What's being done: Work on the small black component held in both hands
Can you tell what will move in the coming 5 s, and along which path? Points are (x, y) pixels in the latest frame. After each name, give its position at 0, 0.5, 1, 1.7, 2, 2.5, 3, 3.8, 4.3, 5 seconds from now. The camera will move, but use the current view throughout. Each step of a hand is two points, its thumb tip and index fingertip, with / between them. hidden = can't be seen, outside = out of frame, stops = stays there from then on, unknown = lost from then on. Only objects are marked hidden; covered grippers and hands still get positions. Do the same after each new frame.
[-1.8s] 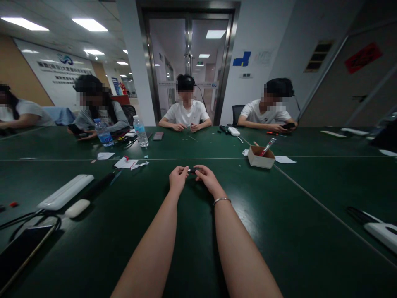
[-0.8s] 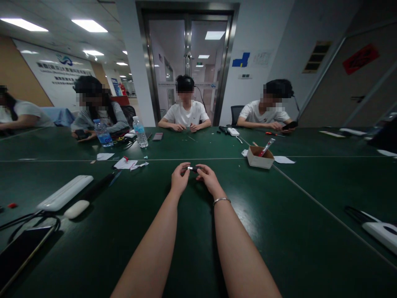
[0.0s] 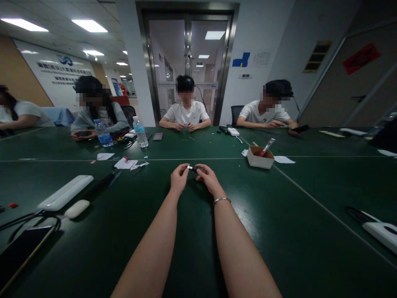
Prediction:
left hand: (188, 169)/(189, 165) (188, 169)/(190, 165) (183, 165)/(185, 167) (187, 167)/(188, 168) (188, 167)/(189, 169) (188, 167)/(187, 173) (185, 166)/(185, 176) (184, 167)/(187, 176) stops

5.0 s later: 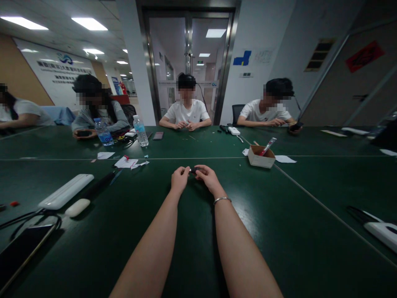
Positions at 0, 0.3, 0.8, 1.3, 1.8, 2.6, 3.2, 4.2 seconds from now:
left hand: (189, 167)/(189, 174) (188, 167)/(189, 175) (189, 168)/(191, 172) (188, 168)/(189, 165) (188, 169)/(190, 166) (188, 168)/(190, 167) (189, 170)/(190, 167) (185, 168)/(187, 167)

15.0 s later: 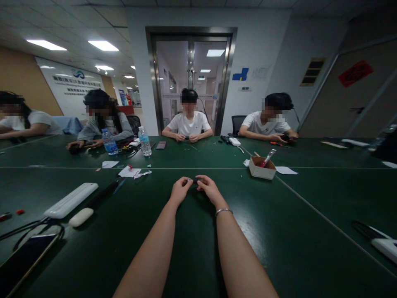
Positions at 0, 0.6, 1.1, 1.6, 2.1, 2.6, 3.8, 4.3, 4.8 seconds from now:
left hand: (192, 181)/(192, 181) (191, 179)/(191, 185) (190, 176)/(190, 189) (189, 176)/(189, 189) (188, 176)/(187, 189) (187, 177)/(189, 186) (190, 180)/(189, 180) stops

